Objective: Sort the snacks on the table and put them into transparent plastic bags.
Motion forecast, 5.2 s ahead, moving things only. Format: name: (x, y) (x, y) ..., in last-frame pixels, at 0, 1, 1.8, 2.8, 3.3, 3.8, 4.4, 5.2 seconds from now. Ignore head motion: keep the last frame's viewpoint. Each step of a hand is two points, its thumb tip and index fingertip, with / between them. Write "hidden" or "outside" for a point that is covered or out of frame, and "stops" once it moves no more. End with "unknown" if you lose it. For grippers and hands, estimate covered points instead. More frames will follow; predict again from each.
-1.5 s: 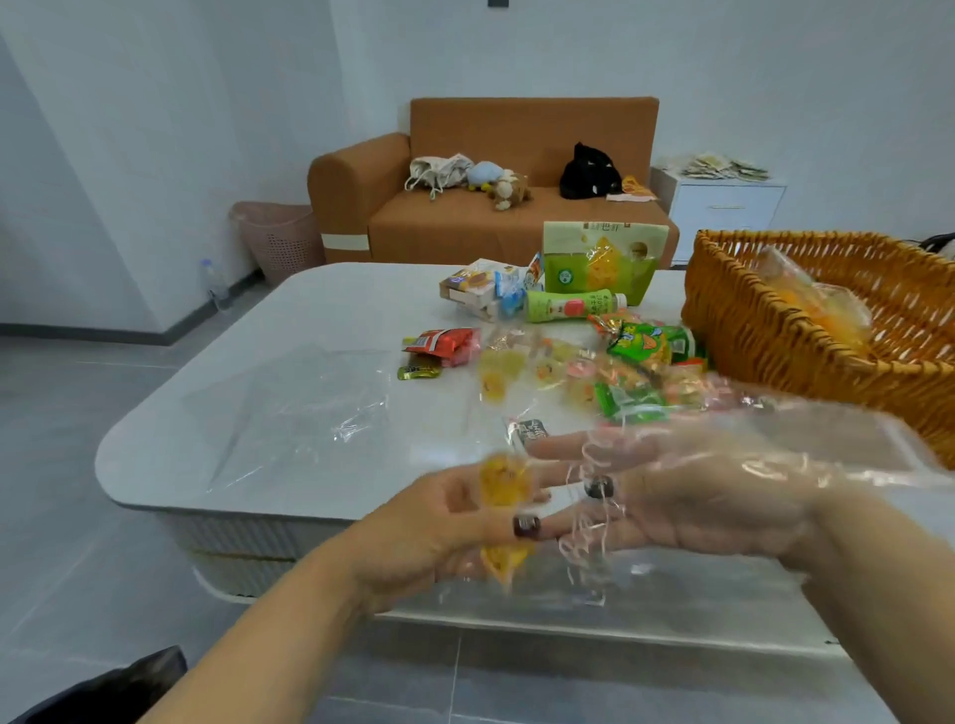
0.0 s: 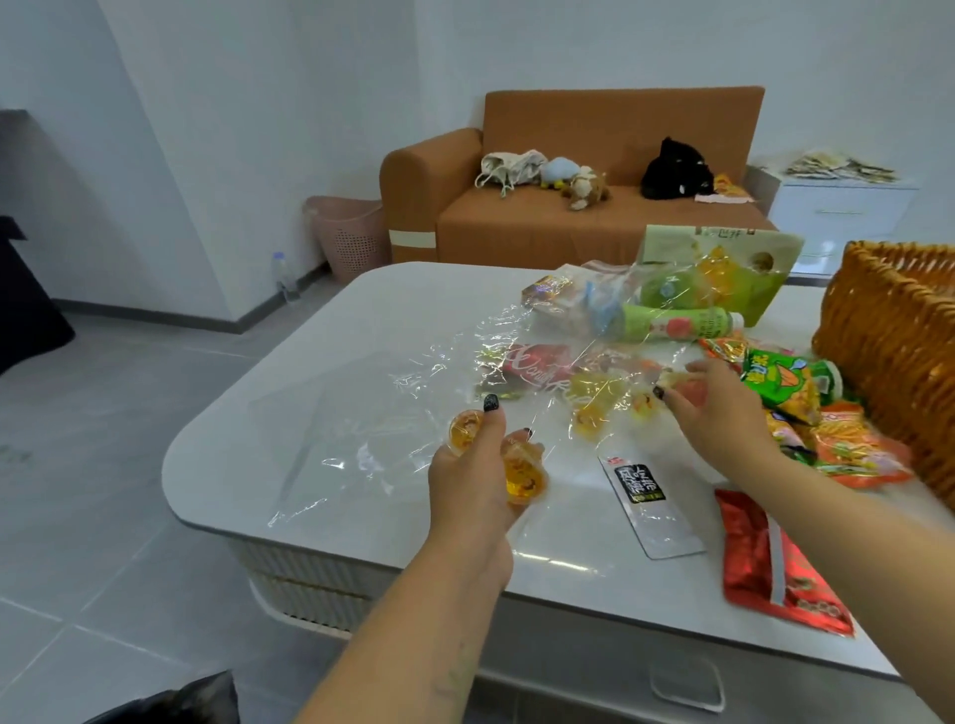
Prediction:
clear plastic bag with white lettering: (555, 381) (711, 555) (743, 632) (764, 686) (638, 561) (491, 415) (488, 370) (599, 503)
pink and yellow jelly cups: (679, 393) outside (823, 661) (610, 590) (476, 507) (368, 441) (385, 411) (482, 484)
handful of yellow jelly cups: (594, 403) (594, 403) (594, 403) (594, 403) (594, 403) (608, 412) (586, 387) (870, 513)
left hand: (502, 399)/(501, 420) (572, 501)/(583, 528) (565, 513)/(589, 534) (623, 560)/(624, 563) (528, 477)/(521, 473) (387, 397)/(414, 413) (397, 387)/(411, 394) (473, 445)/(505, 458)
right hand: (664, 387)/(687, 372) (887, 503)/(816, 499) (711, 572)/(676, 555) (642, 588)/(586, 508) (639, 538)/(603, 478) (600, 435)/(622, 396) (582, 409)/(595, 372) (822, 460)/(800, 450)

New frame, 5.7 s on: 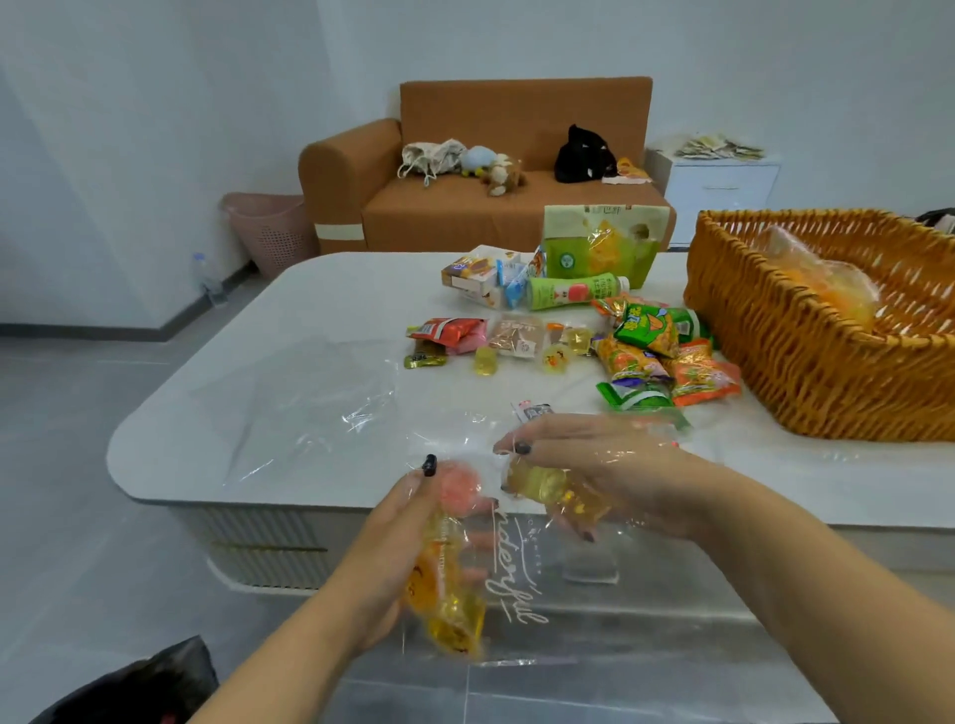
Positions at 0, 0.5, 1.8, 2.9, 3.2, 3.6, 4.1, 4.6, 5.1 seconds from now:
clear plastic bag with white lettering: (530, 545) (526, 515) (407, 393) (447, 405) (493, 478) (551, 554) (548, 528) (493, 510) (402, 379)
pink and yellow jelly cups: (455, 496) (438, 477) (314, 422) (358, 409) (393, 447) (457, 506) (442, 485) hidden hidden
handful of yellow jelly cups: (552, 490) (485, 441) (410, 436) (445, 447) (460, 522) (512, 610) hidden hidden hidden
pair of yellow jelly cups: (566, 348) (566, 348) (566, 348) (605, 394) (622, 446) (614, 525) (506, 490) (465, 503) (392, 407)
left hand: (449, 467)/(472, 470) (425, 438)/(465, 450) (365, 392)/(356, 397) (412, 382)/(395, 388) (449, 446)/(424, 433) (510, 543)/(497, 514) (487, 494)/(488, 484) (425, 491)/(457, 466) (336, 379)/(362, 371)
right hand: (519, 450)/(496, 446) (472, 474)/(452, 431) (572, 388)/(576, 377) (581, 369)/(561, 352) (610, 433)/(567, 414) (588, 511)/(549, 484) (510, 532)/(462, 421) (480, 479)/(449, 429) (508, 373)/(528, 358)

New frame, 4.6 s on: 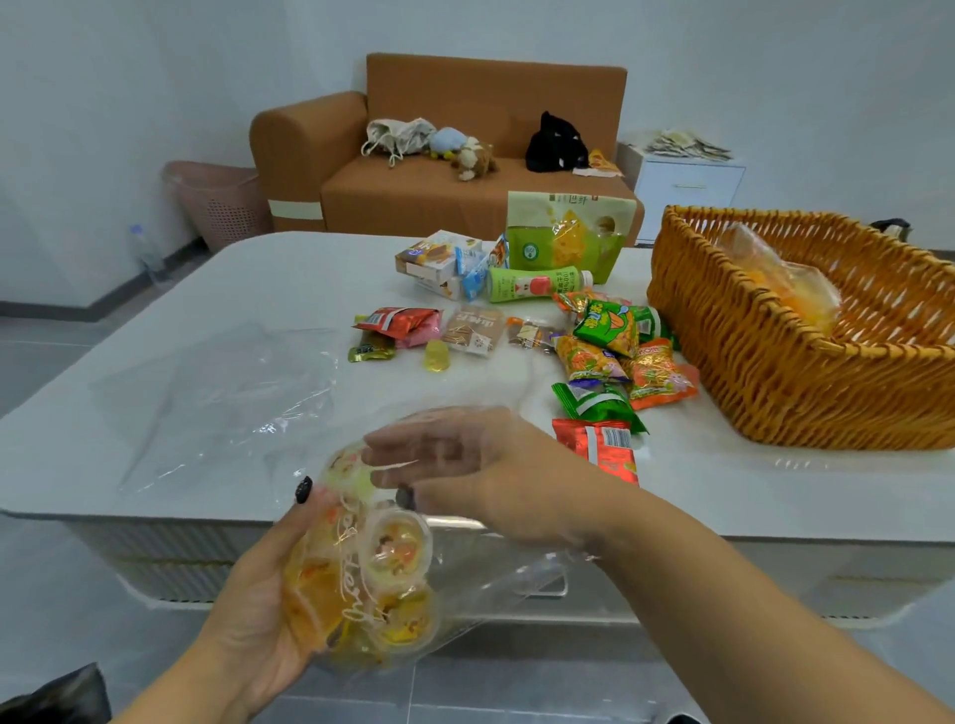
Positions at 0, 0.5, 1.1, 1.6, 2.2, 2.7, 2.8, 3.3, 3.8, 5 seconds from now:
clear plastic bag with white lettering: (418, 537) (329, 379) (371, 364) (397, 392) (411, 387) (427, 393) (431, 390) (442, 388) (463, 397) (535, 498)
pair of yellow jelly cups: (385, 530) (317, 413) hidden hidden hidden hidden hidden hidden hidden hidden
pale yellow jelly cup: (436, 355) (436, 355) (522, 357) (558, 357) (579, 401) (644, 383) (627, 387) (625, 349) (623, 313) (513, 474)
red foil snack packet with silver seam: (600, 448) (600, 448) (600, 448) (600, 448) (570, 443) (578, 422) stops
orange snack packet: (658, 375) (658, 375) (658, 375) (658, 375) (658, 375) (646, 361) (623, 365) (624, 389) stops
green snack packet with silver seam: (597, 403) (597, 403) (597, 403) (597, 403) (544, 381) (553, 368) stops
yellow-orange snack packet with purple label: (589, 360) (589, 360) (589, 360) (545, 340) (527, 338) stops
green and yellow snack packet: (607, 327) (607, 327) (607, 327) (586, 308) (558, 320) stops
left hand: (325, 525)/(384, 482) (243, 378)/(284, 368) (302, 362)/(324, 362) (329, 388)/(345, 382) (341, 383)/(355, 375) (359, 387)/(370, 377) (365, 386)/(370, 378) (379, 378)/(389, 371) (394, 387)/(405, 384) (483, 475)/(507, 470)
right hand: (405, 502)/(373, 440) (456, 372)/(480, 356) (507, 360)/(522, 354) (547, 356)/(559, 351) (568, 408)/(580, 383) (631, 378)/(652, 382) (614, 378)/(630, 386) (631, 332)/(643, 331) (615, 312)/(635, 314) (527, 438)/(497, 432)

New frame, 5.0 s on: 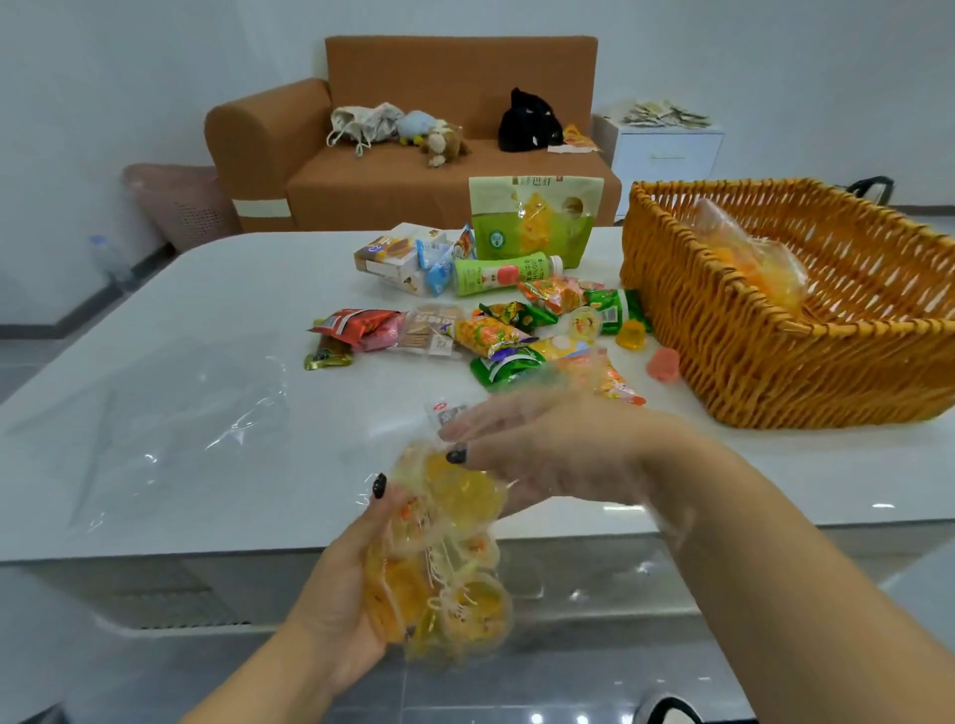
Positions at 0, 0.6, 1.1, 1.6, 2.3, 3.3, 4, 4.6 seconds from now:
clear plastic bag with white lettering: (485, 515) (449, 451) (426, 418) (448, 420) (475, 448) (500, 451) (466, 441) (382, 392)
pale yellow jelly cup: (463, 490) (403, 460) (385, 434) (404, 434) (443, 474) hidden hidden hidden
orange and pink jelly cups: (649, 351) hidden hidden (630, 331) (605, 410) (581, 441) (420, 437) (353, 413)
orange snack packet: (603, 379) (603, 379) (573, 357) (540, 338) stops
left hand: (413, 503)/(461, 482) (368, 464)/(428, 437) (358, 414)/(408, 406) (380, 418)/(431, 411) (383, 424)/(424, 423) (403, 411)/(445, 420) (357, 398)/(424, 404) (297, 381)/(366, 376)
right hand: (474, 451)/(445, 444) (617, 322)/(609, 300) (598, 338)/(616, 303) (611, 323)/(620, 318) (550, 406)/(546, 427) (523, 416)/(466, 390) (439, 415)/(446, 402) (520, 328)/(534, 289)

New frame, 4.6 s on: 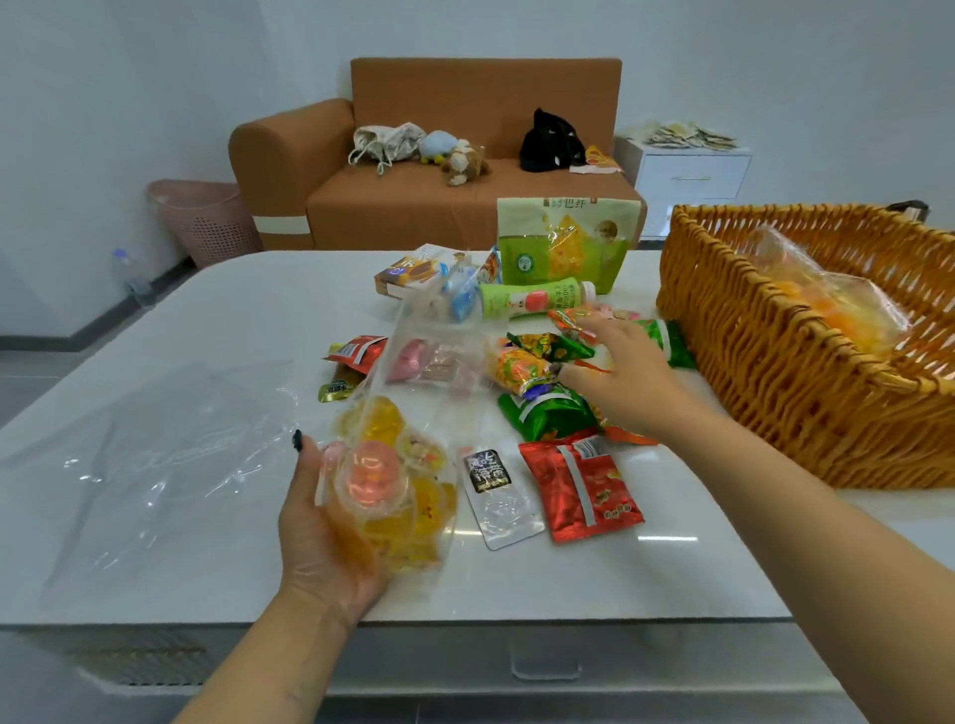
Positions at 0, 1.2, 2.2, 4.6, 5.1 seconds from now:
clear plastic bag with white lettering: (406, 440) (415, 447) (412, 454) outside (499, 494)
orange and pink jelly cups: (373, 466) (388, 467) (384, 476) outside (455, 500)
dark green snack packet with barcode: (667, 340) (630, 335) (672, 388) stops
small orange-red snack packet: (579, 321) (579, 321) (634, 333) (623, 336) (623, 336)
left hand: (310, 427)/(388, 420) (325, 417)/(407, 420) (352, 444)/(407, 437) outside/(670, 705) (466, 448)/(402, 387)
right hand: (559, 366)/(573, 322) (631, 371)/(644, 305) (570, 356)/(570, 331) outside/(564, 559) (535, 433)/(552, 418)

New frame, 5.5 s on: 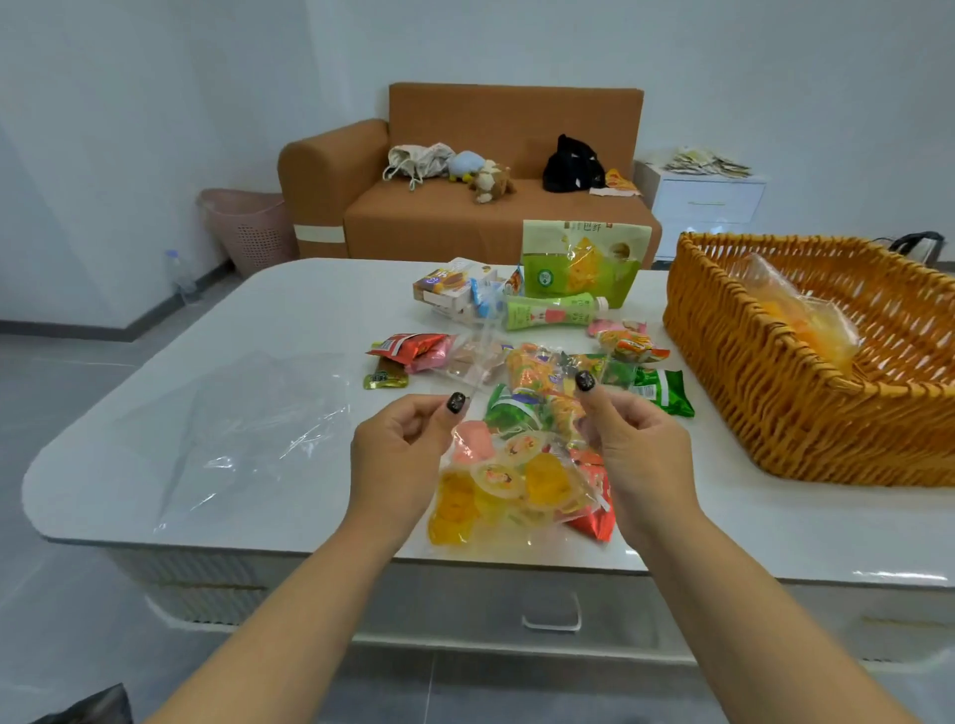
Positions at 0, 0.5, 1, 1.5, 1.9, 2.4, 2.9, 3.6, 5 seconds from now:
clear plastic bag with white lettering: (515, 448) (502, 442) (493, 442) (491, 446) (489, 445) (489, 446) (491, 453) (486, 478) (486, 485)
left hand: (461, 403)/(463, 402) (430, 389)/(445, 392) (417, 397)/(430, 374) (395, 391)/(411, 379) (403, 394)/(439, 361) (387, 375)/(430, 386) (455, 425)/(414, 350) (475, 439)/(455, 425) (510, 447)/(491, 417)
right hand: (581, 374)/(570, 397) (552, 395)/(546, 395) (568, 390)/(566, 378) (586, 386)/(558, 362) (585, 387)/(557, 363) (590, 393)/(561, 404) (559, 419)/(579, 405) (469, 451)/(482, 394) (520, 443)/(525, 422)

